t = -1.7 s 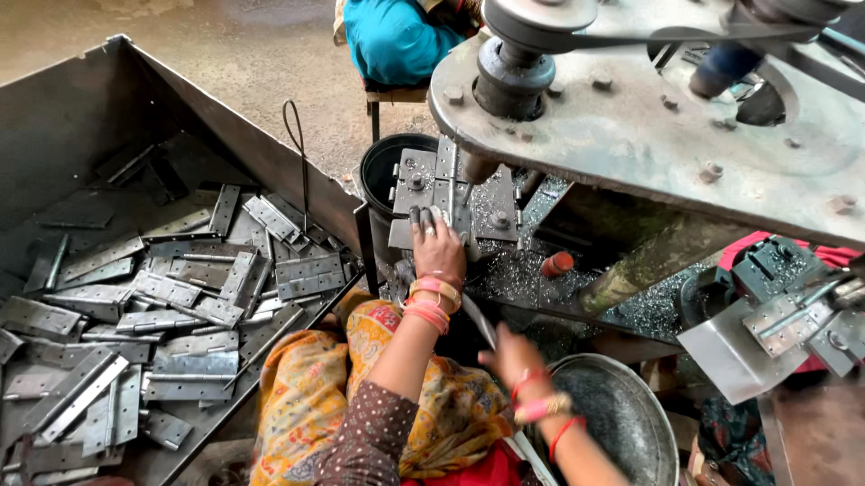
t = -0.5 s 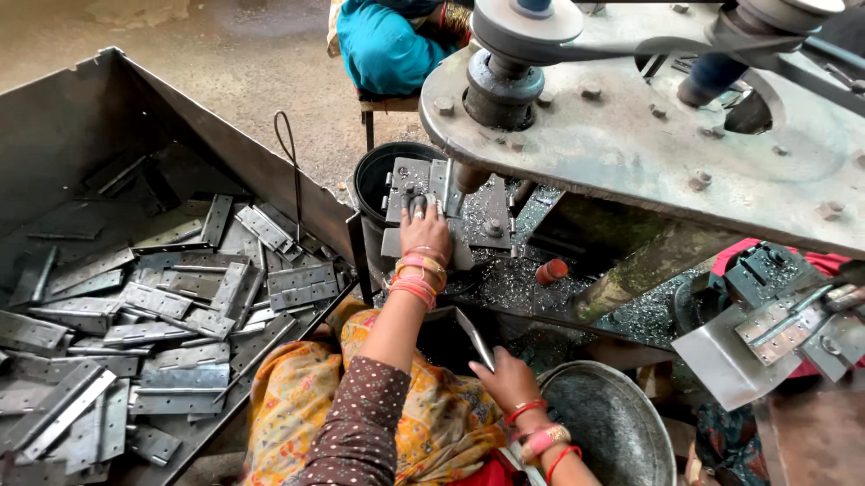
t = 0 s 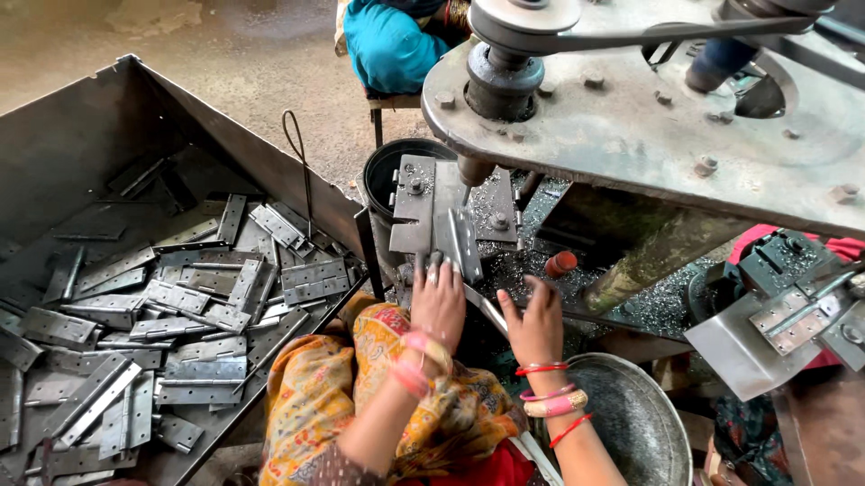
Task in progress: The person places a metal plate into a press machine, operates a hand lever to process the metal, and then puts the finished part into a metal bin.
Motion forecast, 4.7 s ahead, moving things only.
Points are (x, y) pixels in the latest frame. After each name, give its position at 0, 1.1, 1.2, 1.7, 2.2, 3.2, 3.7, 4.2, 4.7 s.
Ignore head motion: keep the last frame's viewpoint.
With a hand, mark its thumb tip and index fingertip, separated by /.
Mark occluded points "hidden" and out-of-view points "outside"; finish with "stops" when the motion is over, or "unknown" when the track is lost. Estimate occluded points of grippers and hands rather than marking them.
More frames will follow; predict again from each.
metal hand lever: (489, 312) (484, 313) (482, 313) (478, 317) (482, 324) (481, 327) (481, 319) (482, 316) (505, 304)
steel hinge with holes: (458, 244) (456, 244) (454, 236) (450, 234) (452, 229) (451, 202) (449, 200) (448, 186) (449, 185)
left hand: (457, 286)/(455, 267) (465, 268)/(447, 248) (457, 264)/(448, 247) (450, 263)/(444, 253) (447, 263)/(444, 253) (453, 238)/(447, 229) (451, 245)/(445, 235) (447, 228)/(442, 216) (393, 276)/(387, 262)
right hand: (498, 291)/(529, 273) (491, 301)/(516, 287) (486, 311)/(512, 296) (475, 349)/(501, 329) (483, 355)/(506, 341) (481, 359)/(504, 350) (477, 350)/(503, 343) (479, 347)/(505, 340) (510, 329)/(534, 338)

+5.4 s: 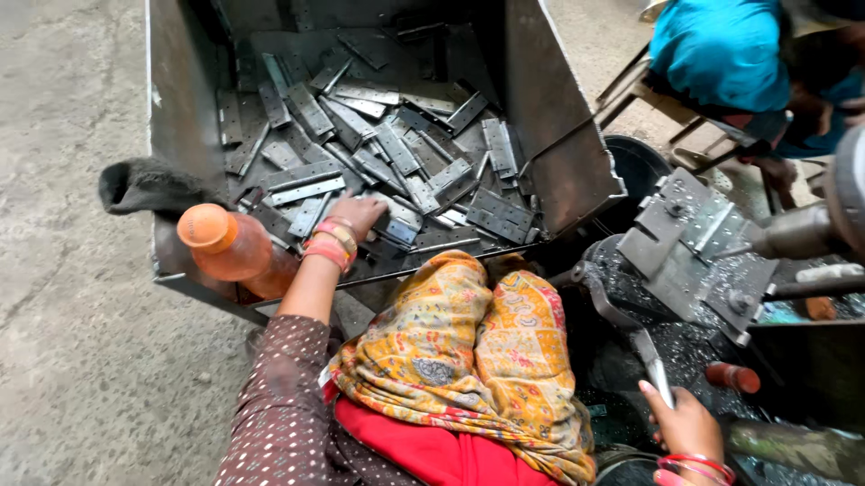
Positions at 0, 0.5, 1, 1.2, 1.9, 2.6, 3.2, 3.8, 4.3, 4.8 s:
metal hand lever: (650, 360) (632, 367) (622, 359) (621, 356) (622, 351) (628, 346) (630, 352) (626, 356) (622, 358) (608, 364)
steel hinge with holes: (712, 229) (712, 229) (712, 229) (712, 229) (712, 229) (722, 213) (729, 210) hidden hidden hidden
steel hinge with holes: (383, 223) (630, 222) (721, 294) (721, 293) (738, 304) (727, 270) (728, 265) (731, 262) (728, 258) (733, 245)
left hand: (368, 235)/(380, 212) (503, 212)/(520, 196) (642, 310)/(631, 280) (640, 306)/(631, 282) (638, 307)/(632, 282) (660, 287)/(643, 263) (637, 288)/(637, 272) (642, 285)/(640, 262) (641, 283)/(641, 264) (643, 273)/(644, 259)
right hand: (642, 384)/(655, 398) (620, 381)/(637, 396) (604, 378)/(628, 391) (607, 376)/(627, 393) (603, 371)/(627, 385) (611, 365)/(633, 382) (613, 375)/(635, 398) (610, 378)/(630, 398) (606, 380)/(630, 398) (590, 385)/(614, 399)

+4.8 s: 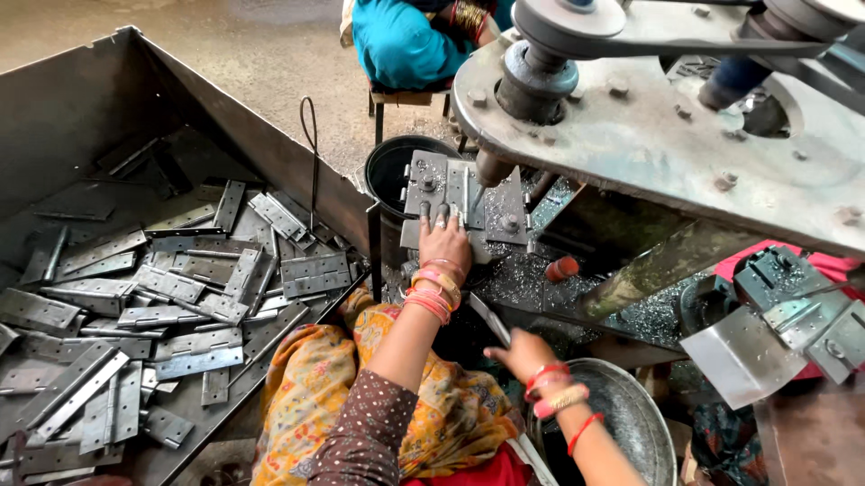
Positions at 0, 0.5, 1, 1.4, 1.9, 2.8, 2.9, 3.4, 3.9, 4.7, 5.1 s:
metal hand lever: (489, 319) (485, 326) (509, 302) (501, 301) (502, 306) (490, 308) (491, 299) (494, 303) (491, 307) (519, 297) (517, 295)
steel hinge with holes: (465, 193) (460, 180) (484, 255) (446, 218) (473, 234) (464, 220) (462, 204) (465, 202) (467, 187) (467, 178) (467, 178)
bluish steel hinge with holes: (197, 355) (197, 355) (197, 355) (197, 355) (197, 355) (197, 355) (197, 355) (197, 355) (197, 355) (197, 355) (220, 342)
left hand: (459, 236)/(456, 224) (452, 226)/(450, 218) (470, 278)/(470, 264) (475, 225)/(475, 216) (476, 265)/(454, 252) (458, 258)/(454, 243) (460, 239)/(454, 219) (464, 237)/(458, 223) (463, 234)/(460, 229) (356, 278)/(358, 258) (217, 338)/(220, 319)
right hand: (486, 346)/(512, 342) (480, 361)/(504, 357) (515, 279)/(547, 265) (513, 283)/(545, 271) (510, 287)/(533, 279) (490, 332)/(513, 324) (490, 330)/(513, 325) (495, 332)/(517, 322) (492, 336)/(515, 328) (522, 322)/(543, 332) (521, 318)/(539, 324)

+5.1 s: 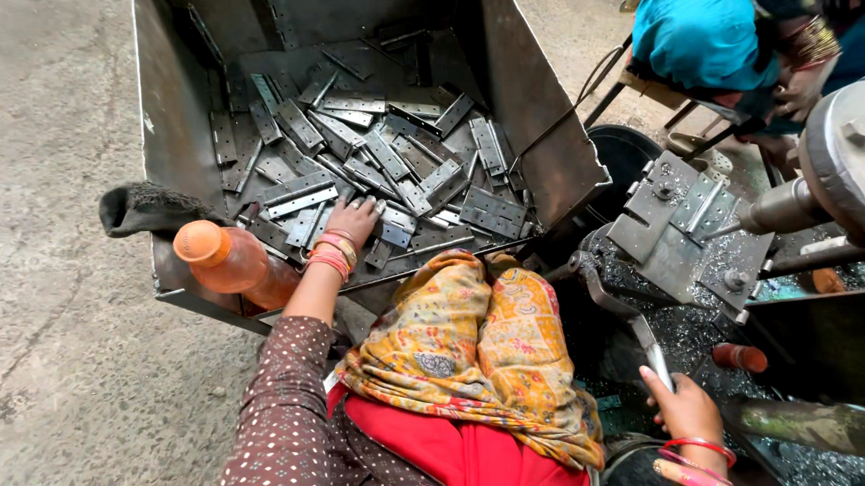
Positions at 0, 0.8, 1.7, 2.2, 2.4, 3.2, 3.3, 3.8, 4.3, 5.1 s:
metal hand lever: (650, 347) (618, 348) (612, 354) (625, 345) (606, 364) (609, 352) (619, 344) (611, 349) (647, 360) (636, 362)
bluish steel hinge with holes: (387, 225) (544, 211) (686, 255) (686, 246) (687, 238) (699, 234) (701, 227) (698, 217) (701, 317) (681, 282)
left hand: (369, 219)/(378, 207) (494, 204)/(492, 187) (628, 280)/(631, 260) (635, 274)/(632, 258) (643, 265)/(640, 249) (639, 265)/(641, 247) (641, 260)/(644, 242) (635, 250)/(634, 241) (636, 313)/(647, 302) (642, 305)/(635, 275)
right hand: (644, 370)/(654, 388) (606, 365)/(621, 383) (594, 377)/(619, 392) (606, 371)/(629, 388) (593, 381)/(612, 396) (591, 374)/(616, 388) (603, 368)/(626, 390) (603, 366)/(625, 384) (659, 346)/(721, 352) (650, 354)/(689, 360)

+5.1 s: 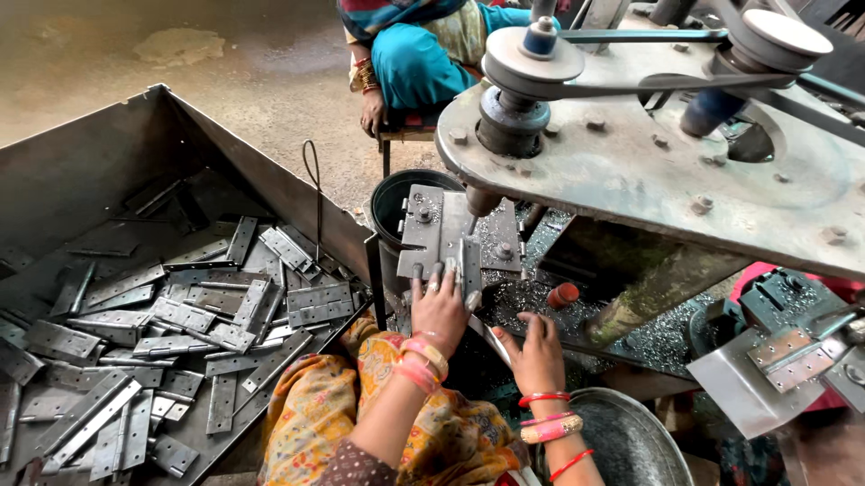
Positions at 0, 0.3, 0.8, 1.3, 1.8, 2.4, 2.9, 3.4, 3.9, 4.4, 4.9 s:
metal hand lever: (492, 340) (487, 351) (486, 323) (488, 324) (486, 327) (515, 337) (516, 321) (515, 317) (501, 328) (489, 334) (488, 331)
bluish steel hinge with holes: (464, 266) (458, 246) (451, 227) (459, 221) (456, 214) (457, 201) stops
steel hinge with holes: (230, 337) (230, 337) (230, 337) (230, 337) (230, 337) (230, 337) (224, 331) (205, 394) (221, 346) (456, 264) (454, 252)
left hand: (470, 292)/(454, 273) (455, 270)/(451, 258) (454, 251)/(446, 234) (456, 258)/(454, 250) (452, 257)/(450, 244) (412, 277)/(411, 254) (271, 315)/(252, 302) (254, 384)/(233, 370) (253, 349)/(230, 340) (450, 290)/(431, 269) (458, 284)/(455, 274)
right hand: (495, 328)/(525, 312) (479, 377)/(512, 365) (486, 351)/(507, 343) (484, 356)/(512, 352) (483, 356)/(511, 352) (508, 354)/(528, 364) (518, 343)/(542, 355) (516, 339)/(538, 353) (500, 348)/(526, 360) (488, 358)/(513, 360) (486, 351)/(512, 357)

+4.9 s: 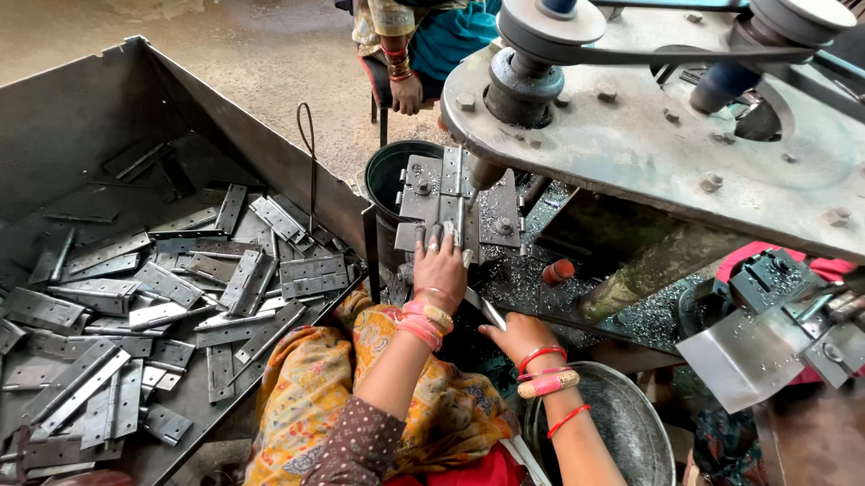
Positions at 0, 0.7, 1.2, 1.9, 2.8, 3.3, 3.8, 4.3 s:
steel hinge with holes: (458, 227) (454, 211) (457, 199) (456, 176) (476, 261) (447, 220) (463, 230) (456, 219)
left hand: (458, 262)/(455, 251) (459, 241)/(453, 234) (456, 237)/(452, 226) (453, 215)/(451, 209) (464, 270)/(465, 258) (457, 239)/(441, 210) (467, 260)/(457, 248) (456, 252)/(451, 240)
right hand: (484, 329)/(510, 335) (486, 332)/(514, 334) (485, 324)/(515, 327) (484, 346)/(509, 343) (502, 296)/(522, 283) (499, 302)/(517, 293) (487, 327)/(512, 305) (487, 333)/(512, 322)

